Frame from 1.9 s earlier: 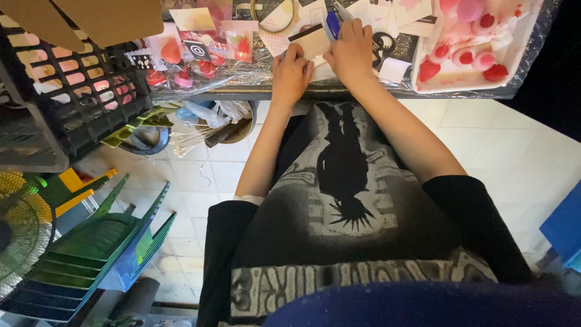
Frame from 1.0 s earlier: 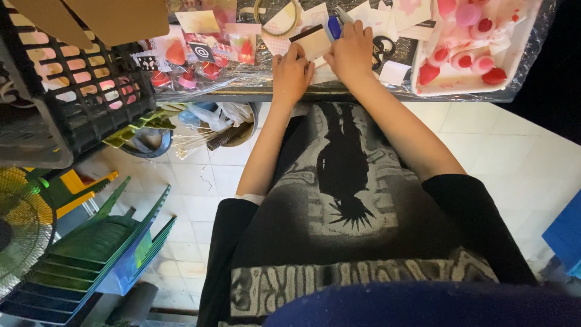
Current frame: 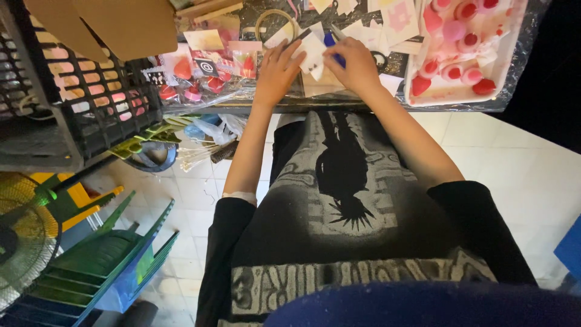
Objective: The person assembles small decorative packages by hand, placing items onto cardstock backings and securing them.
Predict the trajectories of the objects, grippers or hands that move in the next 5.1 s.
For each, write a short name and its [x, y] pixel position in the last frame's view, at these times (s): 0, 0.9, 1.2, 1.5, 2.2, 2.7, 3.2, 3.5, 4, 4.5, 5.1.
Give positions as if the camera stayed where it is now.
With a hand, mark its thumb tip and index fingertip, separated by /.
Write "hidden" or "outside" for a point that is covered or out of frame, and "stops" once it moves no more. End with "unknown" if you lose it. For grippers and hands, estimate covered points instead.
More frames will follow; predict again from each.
strawberry charm packet with card backing and pastel header: [311, 55] [313, 38] [314, 38] [315, 33] [320, 39] [321, 39] stops
left hand: [297, 69]/[303, 53] [293, 27]/[297, 18] [297, 28]/[296, 19] [296, 25]/[296, 18] [300, 27]/[302, 22] [302, 28]/[305, 20] [302, 29]/[305, 15] stops
right hand: [324, 60]/[326, 56] [348, 11]/outside [348, 12]/[334, 2] [340, 18]/outside [348, 12]/[339, 3] [353, 11]/[337, 10] [341, 13]/[332, 15] [340, 15]/[332, 15] [334, 21]/[330, 13] stops

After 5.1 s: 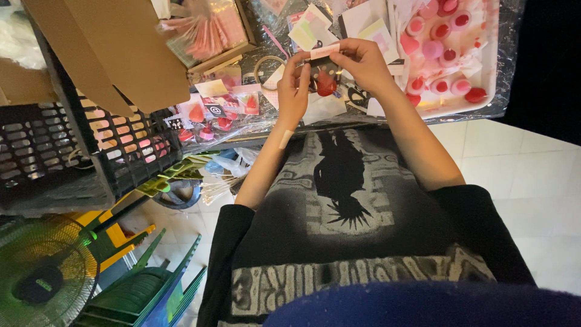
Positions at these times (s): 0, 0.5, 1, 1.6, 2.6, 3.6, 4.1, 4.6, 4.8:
strawberry charm packet with card backing and pastel header: [325, 71] [324, 73] [321, 71] [307, 77] [312, 92] [313, 88] [314, 92] [311, 64] [315, 59]
left hand: [308, 67]/[309, 55] [309, 69]/[309, 57] [310, 70]/[308, 60] [308, 96]/[311, 88] [309, 75]/[308, 77] [304, 75]/[308, 76] [307, 78]/[310, 83] [318, 86]/[317, 71] [323, 91]/[322, 72]
right hand: [333, 56]/[329, 49] [333, 58]/[331, 56] [330, 60]/[327, 55] [325, 73]/[322, 60] [327, 94]/[322, 78] [323, 80]/[325, 66] [322, 77]/[320, 68] [323, 77]/[317, 71] [328, 73]/[322, 71]

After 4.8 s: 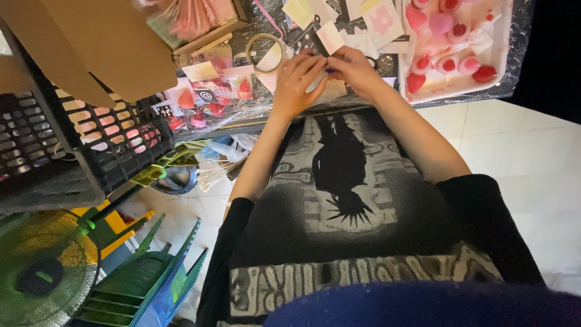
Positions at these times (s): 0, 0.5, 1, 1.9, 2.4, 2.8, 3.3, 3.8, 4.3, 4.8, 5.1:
strawberry charm packet with card backing and pastel header: [316, 44] [315, 45] [317, 51] [328, 71] [322, 79] [324, 79] [321, 81] [315, 76] stops
left hand: [324, 78]/[324, 58] [308, 55]/[296, 38] [300, 48]/[303, 43] [314, 59]/[317, 57] [309, 55]/[316, 56] [316, 54]/[322, 60] [311, 65]/[317, 69] [303, 58]/[308, 66] [303, 57]/[311, 61] stops
right hand: [329, 58]/[323, 56] [341, 40]/[331, 33] [341, 37]/[332, 31] [325, 56]/[327, 46] [328, 63]/[323, 61] [332, 70]/[328, 68] [331, 68]/[323, 50] [329, 62]/[323, 49] stops

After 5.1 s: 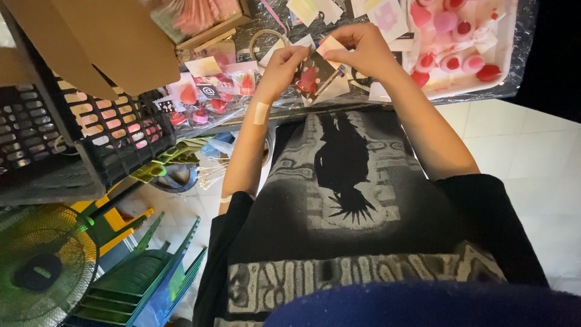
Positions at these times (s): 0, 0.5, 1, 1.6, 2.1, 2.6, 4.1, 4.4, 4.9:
strawberry charm packet with card backing and pastel header: [316, 72] [315, 72] [315, 74] [313, 74] [312, 72] [315, 70] [311, 68] [310, 64] [300, 36]
left hand: [306, 51]/[312, 55] [305, 51]/[312, 55] [310, 57]/[314, 59] [308, 56]/[312, 59] [300, 47]/[306, 64] [302, 48]/[309, 64] [305, 61]/[309, 57] [298, 53]/[301, 50] [278, 36]/[281, 27]
right hand: [327, 57]/[325, 45] [326, 56]/[325, 45] [325, 57]/[325, 45] [324, 56]/[324, 43] [324, 56]/[324, 42] [325, 57]/[326, 46] [319, 59]/[316, 44] [319, 46]/[317, 26] [323, 28]/[319, 21]

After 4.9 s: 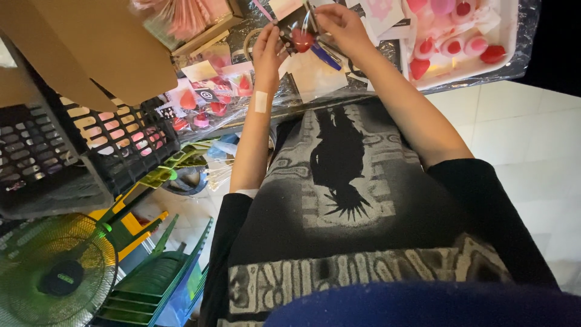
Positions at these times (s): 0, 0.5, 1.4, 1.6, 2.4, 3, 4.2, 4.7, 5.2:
strawberry charm packet with card backing and pastel header: [298, 29] [304, 30] [307, 34] [308, 37] [301, 48] [301, 47] [301, 48] [306, 46] [306, 46]
left hand: [275, 31]/[277, 22] [283, 32]/[286, 23] [288, 31]/[292, 24] [290, 31]/[296, 26] [290, 14]/[304, 27] [279, 19]/[299, 22] [278, 38]/[300, 38] [287, 39]/[303, 42] [284, 38]/[301, 37]
right hand: [319, 19]/[316, 12] [315, 16]/[315, 13] [309, 16]/[312, 6] [306, 15]/[311, 12] [301, 35]/[303, 30] [310, 43]/[322, 43] [304, 33]/[310, 27] [310, 26]/[319, 21] [311, 24]/[319, 20]

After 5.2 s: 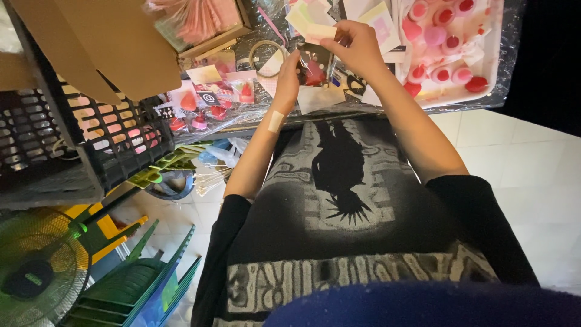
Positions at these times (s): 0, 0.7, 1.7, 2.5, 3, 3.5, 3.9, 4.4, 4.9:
strawberry charm packet with card backing and pastel header: [315, 62] [313, 63] [314, 65] [311, 61] [310, 64] [307, 57] [303, 76] stops
left hand: [295, 52]/[310, 53] [293, 54]/[301, 51] [301, 55]/[309, 58] [298, 55]/[305, 61] [298, 59]/[301, 53] [293, 63]/[296, 55] [296, 93]/[299, 84] [302, 96]/[301, 87] [304, 97]/[305, 84]
right hand: [323, 42]/[330, 39] [322, 44]/[335, 45] [320, 45]/[330, 39] [323, 42]/[328, 30] [328, 50]/[326, 53] [323, 56]/[321, 50] [319, 87]/[318, 77] [319, 89]/[317, 81] [319, 87]/[319, 83]

